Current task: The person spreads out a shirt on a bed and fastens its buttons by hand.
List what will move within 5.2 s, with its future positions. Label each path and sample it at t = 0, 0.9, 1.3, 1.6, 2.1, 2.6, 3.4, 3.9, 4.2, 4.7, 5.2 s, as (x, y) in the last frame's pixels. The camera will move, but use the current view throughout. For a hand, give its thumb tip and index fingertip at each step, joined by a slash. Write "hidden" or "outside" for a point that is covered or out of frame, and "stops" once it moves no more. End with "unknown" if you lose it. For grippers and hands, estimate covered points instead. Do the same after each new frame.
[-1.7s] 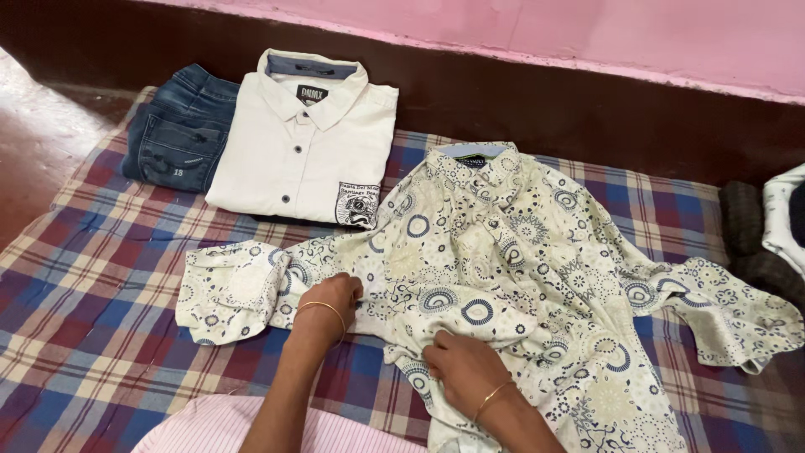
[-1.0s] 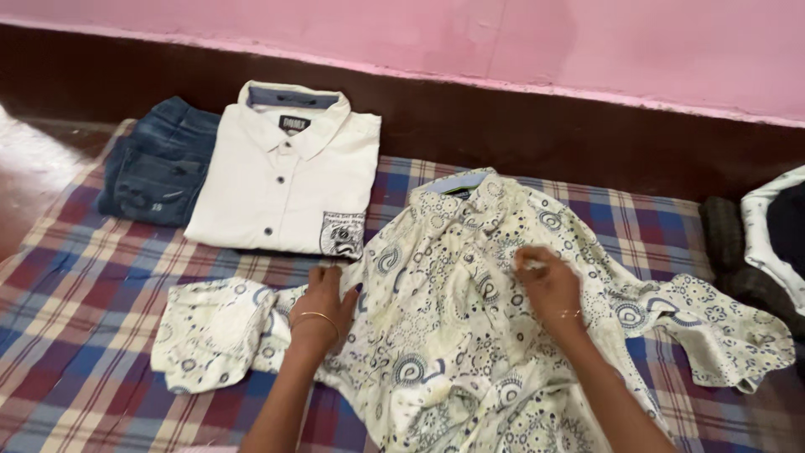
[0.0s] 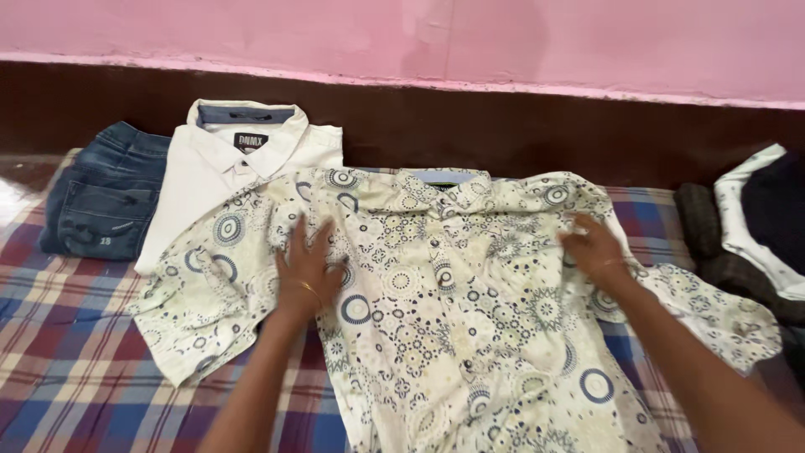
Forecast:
cream patterned button-up shirt: (455, 308) (440, 309) (447, 336) (442, 332) (447, 345) (447, 344) (447, 350) (446, 351) (447, 351) (446, 343) (446, 344)
left hand: (343, 268)/(326, 222) (322, 377)/(330, 355) (360, 424)/(355, 398) (407, 403)/(386, 352) (377, 307)/(364, 273) (436, 283)/(434, 271) (434, 288)/(433, 280) (436, 290)/(436, 284) (436, 290)/(436, 283) (431, 310)/(432, 289) (437, 340)/(433, 328)
right hand: (559, 238)/(568, 216) (603, 405)/(606, 399) (616, 434)/(625, 422) (550, 395)/(556, 357) (541, 309)/(553, 280) (450, 285)/(445, 271) (444, 291)/(451, 283) (445, 289)/(452, 285) (447, 293)/(446, 283) (451, 306)/(447, 286) (447, 346)/(451, 333)

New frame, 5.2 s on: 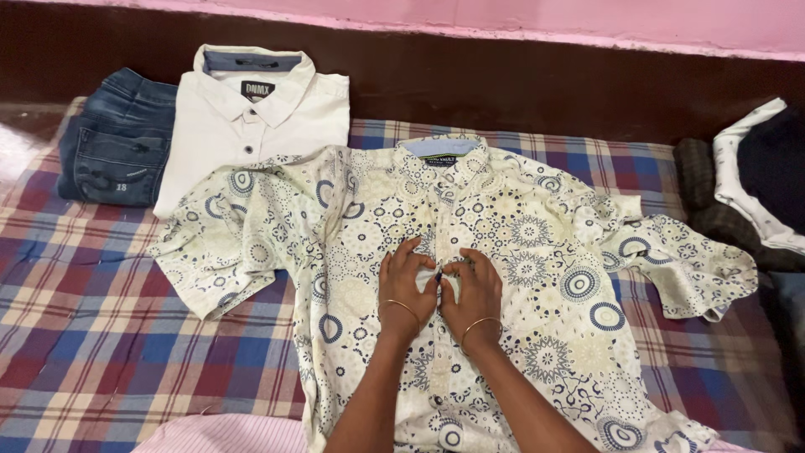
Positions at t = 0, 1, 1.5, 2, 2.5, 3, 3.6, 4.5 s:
left hand: (434, 280)/(430, 269) (426, 277)/(428, 271) (430, 277)/(431, 272) (428, 274)/(429, 269) (426, 328)/(427, 313) (431, 337)/(427, 326) stops
right hand: (444, 285)/(448, 272) (441, 278)/(447, 276) (443, 281)/(445, 274) (444, 286)/(444, 279) (449, 322)/(459, 299) (450, 340)/(448, 322) (437, 334)/(444, 329) (443, 335)/(442, 326)

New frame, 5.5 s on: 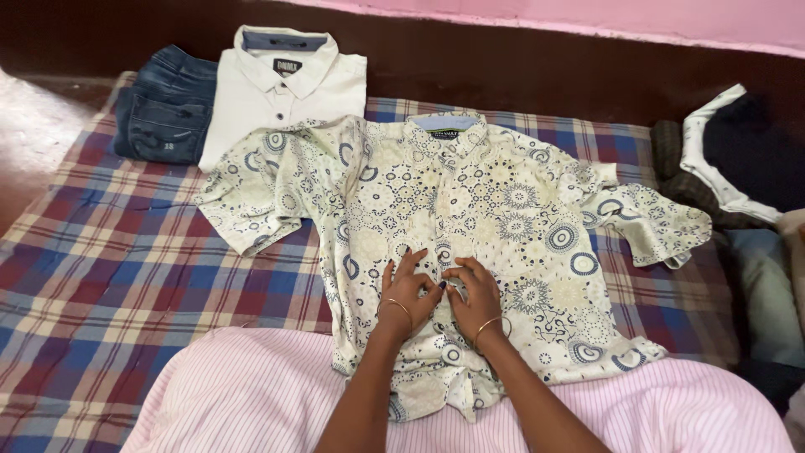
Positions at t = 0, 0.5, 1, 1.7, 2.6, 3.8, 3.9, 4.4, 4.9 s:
left hand: (441, 291)/(434, 296) (434, 319)/(425, 318) (428, 328)/(429, 318) (428, 325)/(431, 315) (399, 278)/(389, 255) (439, 269)/(434, 270) (443, 283)/(437, 278) (446, 289)/(442, 285) (443, 291)/(441, 287)
right hand: (450, 290)/(449, 277) (451, 323)/(450, 315) (441, 331)/(448, 325) (443, 327)/(448, 320) (490, 282)/(493, 266) (466, 261)/(473, 236) (462, 279)/(463, 267) (460, 286)/(461, 279) (457, 292)/(459, 282)

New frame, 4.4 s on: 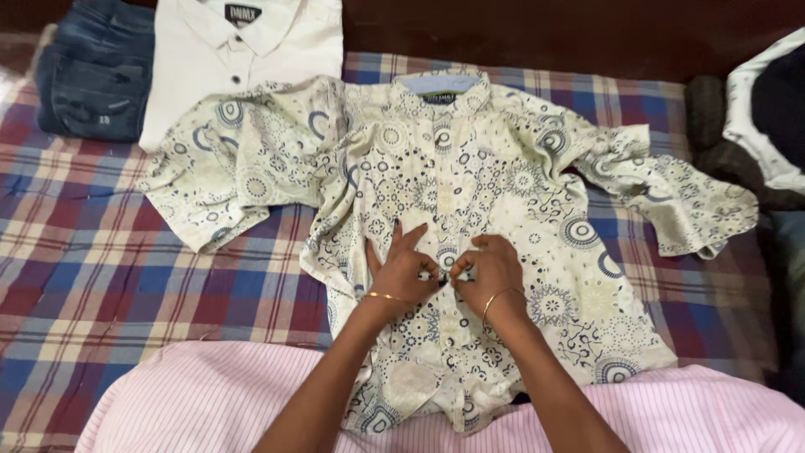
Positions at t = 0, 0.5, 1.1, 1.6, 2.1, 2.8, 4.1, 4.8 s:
cream patterned button-up shirt: (448, 242) (446, 244) (447, 246) (445, 247) (447, 218) stops
left hand: (440, 288)/(435, 283) (437, 289)/(434, 285) (437, 294)/(435, 288) (417, 256)/(402, 246) (389, 226)/(385, 220) (444, 293)/(437, 281) stops
right hand: (456, 283)/(457, 276) (453, 290)/(456, 279) (451, 291)/(454, 280) (508, 261)/(517, 237) (528, 225)/(534, 223) (459, 290)/(461, 273) (459, 289)/(465, 278) (456, 289)/(464, 281)

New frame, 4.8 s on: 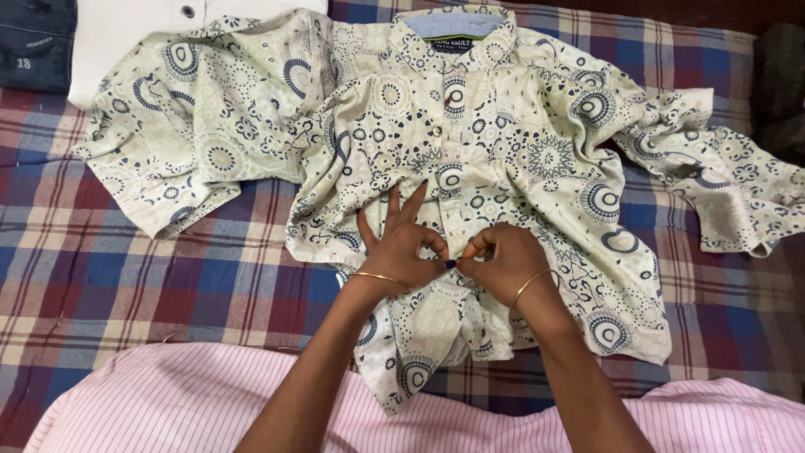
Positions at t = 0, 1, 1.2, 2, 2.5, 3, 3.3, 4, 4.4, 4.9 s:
cream patterned button-up shirt: (452, 189) (450, 191) (450, 191) (451, 191) (451, 189) (454, 180) (448, 198) (451, 206) (446, 225) (448, 233)
left hand: (446, 271)/(441, 263) (445, 272)/(441, 267) (446, 272)/(441, 266) (439, 274)/(438, 266) (438, 278)/(438, 266) (410, 226)/(412, 230) (403, 273)/(405, 278) (379, 260)/(384, 247) (366, 304)/(375, 297) (408, 341)/(417, 317)
right hand: (461, 269)/(470, 260) (461, 274)/(464, 261) (460, 272)/(467, 256) (456, 275)/(465, 258) (454, 279)/(464, 258) (513, 238)/(515, 236) (522, 278)/(518, 283) (523, 292)/(524, 266) (563, 333)/(571, 321) (479, 391)/(457, 343)

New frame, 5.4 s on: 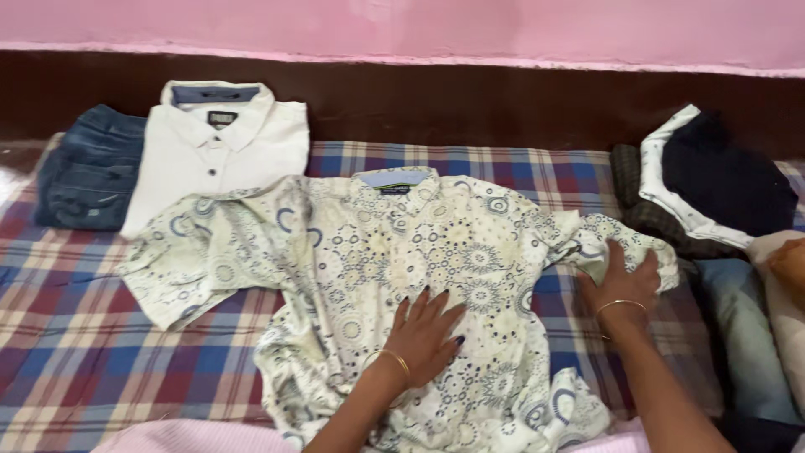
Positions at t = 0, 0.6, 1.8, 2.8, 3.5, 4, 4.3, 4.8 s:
cream patterned button-up shirt: (396, 308) (386, 310) (400, 312) (407, 302) (406, 316) stops
left hand: (455, 347)/(459, 308) (543, 340)/(519, 327) (324, 243)/(316, 213) (365, 255)/(350, 224) (386, 265)/(388, 261) stops
right hand: (580, 274)/(611, 239) (705, 245)/(722, 244) (562, 266)/(576, 245) (501, 227)/(512, 204) (391, 270)/(407, 261) (405, 270)/(403, 264) (400, 272)/(404, 262) (404, 265)/(397, 256)

